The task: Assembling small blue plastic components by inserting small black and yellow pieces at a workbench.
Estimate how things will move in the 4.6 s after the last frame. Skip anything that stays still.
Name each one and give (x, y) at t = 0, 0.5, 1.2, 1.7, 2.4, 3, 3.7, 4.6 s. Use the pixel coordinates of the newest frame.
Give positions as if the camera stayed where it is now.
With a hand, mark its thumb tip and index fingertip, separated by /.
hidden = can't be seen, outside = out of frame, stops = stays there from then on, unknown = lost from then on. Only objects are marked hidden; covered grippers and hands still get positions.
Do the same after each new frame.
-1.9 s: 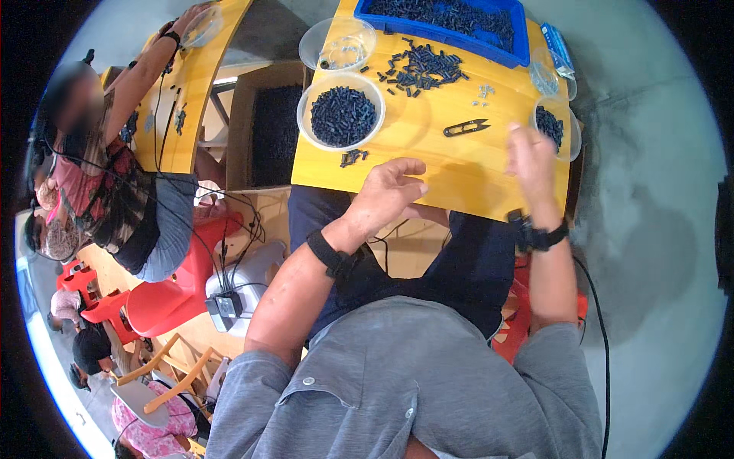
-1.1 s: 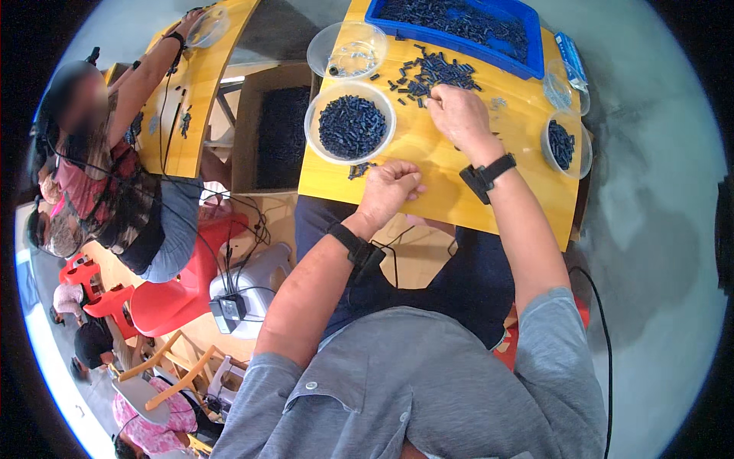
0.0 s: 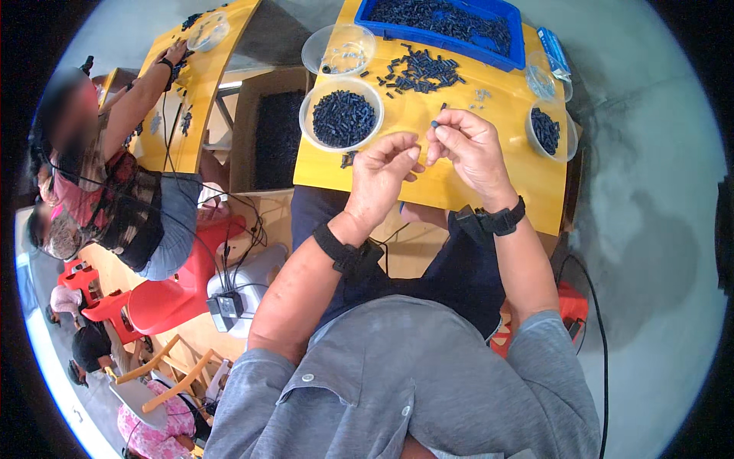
small dark blue plastic sleeve: (435, 124) (419, 173) (413, 165) (407, 172) (397, 184) (404, 176) (405, 166) (421, 164)
left hand: (414, 153)/(418, 144) (414, 170)/(419, 173) (410, 168)/(418, 166) (402, 173)/(409, 178) (396, 186)/(399, 190) (403, 179)/(406, 183) (405, 170)/(406, 169) (419, 171)/(423, 164)
right hand: (441, 129)/(436, 123) (426, 175)/(419, 175) (422, 167)/(415, 162) (436, 155)/(434, 152) (486, 107)/(479, 101) (475, 89)/(472, 84) (469, 103)/(469, 105) (442, 149)/(437, 150)

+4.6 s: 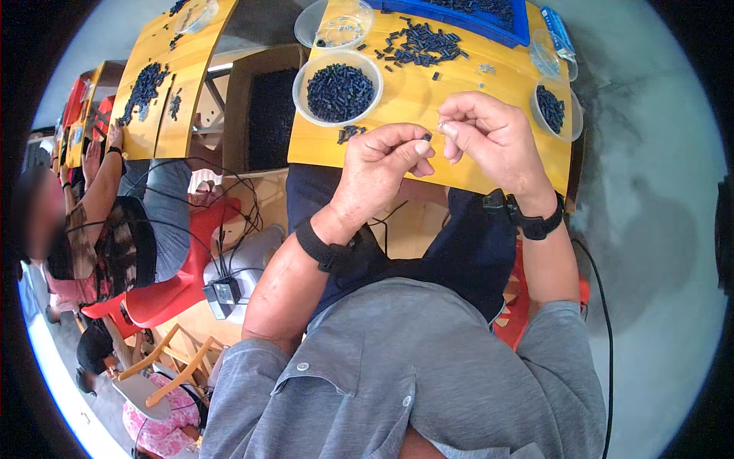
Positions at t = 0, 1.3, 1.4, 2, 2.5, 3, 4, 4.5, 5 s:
small dark blue plastic sleeve: (427, 138) (423, 148) (421, 152) (422, 144) (415, 151) (412, 143) (415, 156) stops
tiny silvery insert: (440, 124) (427, 150) (423, 155) hidden hidden hidden hidden hidden hidden
small black plastic plug: hidden hidden hidden hidden hidden hidden (433, 144) (416, 152) (415, 149)
left hand: (424, 146)/(428, 138) (421, 156)/(427, 151) (418, 159)/(427, 155) (416, 148)/(423, 146) (413, 157)/(417, 156) (408, 150)/(412, 146) (410, 166)/(418, 157) stops
right hand: (451, 122)/(445, 123) (438, 152)/(435, 146) (435, 157)/(431, 152) (443, 94)/(439, 97) (397, 69)/(400, 70) (406, 73)/(406, 72) (443, 145)/(431, 136) (427, 150)/(419, 140) (426, 150)/(422, 140)

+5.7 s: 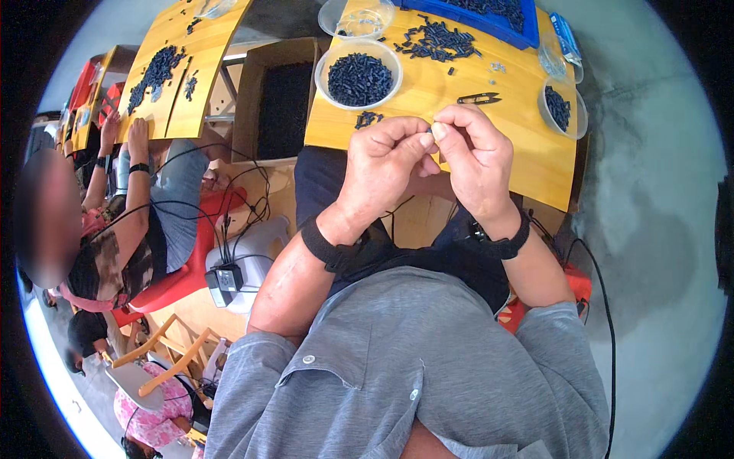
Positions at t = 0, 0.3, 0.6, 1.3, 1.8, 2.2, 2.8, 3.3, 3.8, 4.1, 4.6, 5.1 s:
small dark blue plastic sleeve: (430, 131) (439, 131) (445, 134) (454, 137) (457, 133) (464, 143) (443, 146) hidden hidden hidden hidden hidden
small dark blue plastic sleeve: (451, 71) (451, 71) (451, 71) (451, 71) (451, 71) (451, 71) (451, 71) (451, 71) (451, 71) (446, 82) (438, 102) (429, 122)
small black plastic plug: (441, 127) (443, 128) (447, 128) (459, 129) (462, 126) (466, 137) hidden hidden hidden hidden hidden hidden
left hand: (429, 138)/(435, 133) (437, 141)/(443, 135) (445, 142)/(453, 138) (450, 146)/(457, 140) (451, 143)/(455, 137) (457, 152)/(467, 149) (441, 149)/(456, 142) (432, 144)/(431, 131) (426, 137)/(426, 132) (426, 138)/(427, 134) (429, 121)/(428, 110) (430, 125)/(432, 128)
right hand: (441, 127)/(439, 121) (450, 129)/(447, 124) (455, 130)/(453, 128) (479, 123)/(465, 118) (486, 101)/(465, 144) (474, 112)/(465, 172) (446, 127)/(449, 162) (537, 96)/(541, 112) (504, 75)/(503, 75) (453, 67)/(459, 70) (437, 100)/(435, 108) (471, 85)/(469, 87)

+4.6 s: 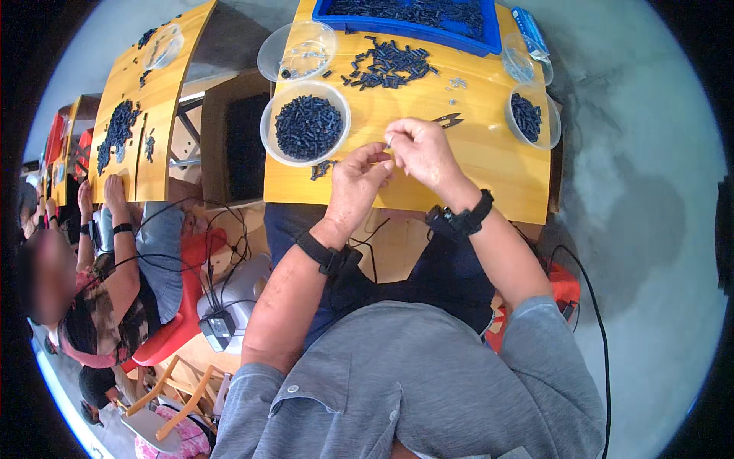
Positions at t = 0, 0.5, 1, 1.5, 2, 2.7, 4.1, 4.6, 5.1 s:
small dark blue plastic sleeve: (394, 137) (387, 161) (389, 149) (391, 151) (397, 163) (388, 174) (400, 187) (403, 173) (399, 186)
tiny silvery insert: hidden hidden hidden hidden (410, 155) (411, 175) (407, 178) (405, 182) (403, 185)
left hand: (386, 162)/(385, 147) (387, 167)/(391, 166) (386, 155)/(396, 152) (390, 157)/(399, 150) (394, 173)/(410, 176) (378, 181)/(403, 190) (359, 179)/(395, 199) (360, 170)/(400, 195) (393, 196)/(403, 203)
right hand: (392, 137)/(391, 145) (428, 113)/(427, 114) (450, 85)/(451, 87) (426, 115)/(422, 115) (421, 152)/(410, 151) (422, 173)/(408, 165) (411, 180)/(404, 178) (415, 167)/(409, 159) (411, 190)/(405, 186)

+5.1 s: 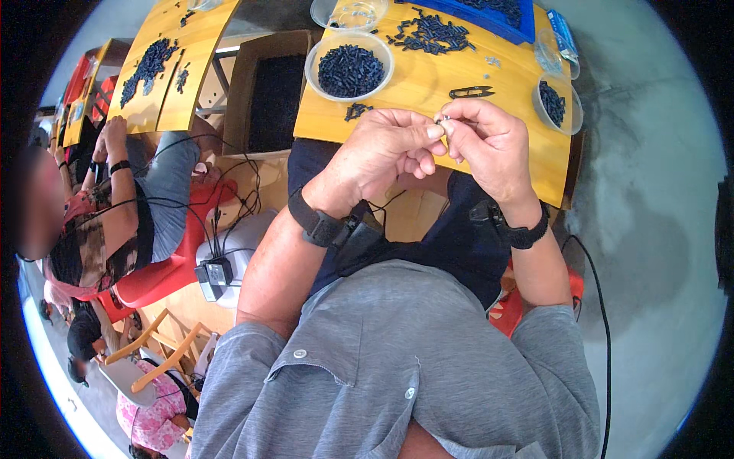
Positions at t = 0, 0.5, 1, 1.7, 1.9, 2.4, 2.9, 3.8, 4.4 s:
small dark blue plastic sleeve: (438, 123) (433, 133) (434, 141) (432, 131) (438, 138) (435, 130) (432, 138) (437, 135) (442, 132)
tiny silvery insert: (444, 118) (437, 130) (447, 129) (449, 135) (450, 137) (445, 126) (437, 139) (443, 137) (447, 135)
left hand: (434, 126)/(441, 136) (430, 135)/(437, 145) (426, 141)/(435, 145) (424, 137)/(432, 134) (429, 140)/(438, 139) (426, 135)/(435, 134) (424, 142)/(432, 140) (435, 154)/(441, 157) (437, 139)/(445, 141)
right hand: (450, 125)/(445, 120) (444, 138)/(438, 132) (452, 135)/(447, 128) (459, 139)/(449, 131) (461, 140)/(452, 132) (455, 131)/(447, 125) (451, 138)/(440, 137) (450, 147)/(447, 147) (457, 140)/(455, 136)

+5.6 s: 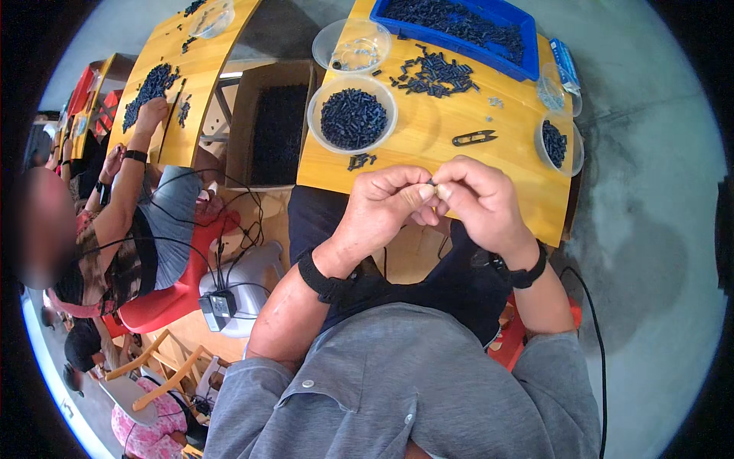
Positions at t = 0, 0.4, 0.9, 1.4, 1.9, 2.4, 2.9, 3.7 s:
small dark blue plastic sleeve: (432, 182) (428, 189) (425, 180) (434, 175) (437, 196) (440, 202) (438, 202) (457, 186)
small black plastic plug: hidden hidden hidden (461, 114) (454, 193) (446, 204) (441, 202) (460, 178)
left hand: (429, 187)/(439, 188) (426, 195)/(430, 192) (421, 187)/(427, 183) (427, 184)/(434, 172) (429, 206)/(437, 194) (431, 210)/(441, 200) (436, 206)/(446, 201) (453, 193)/(460, 188)
right hand: (446, 187)/(440, 187) (457, 100)/(454, 94) (452, 96)/(453, 96) (467, 117)/(463, 115) (472, 185)/(459, 187) (461, 194)/(449, 198) (449, 194)/(443, 200) (479, 160)/(466, 182)

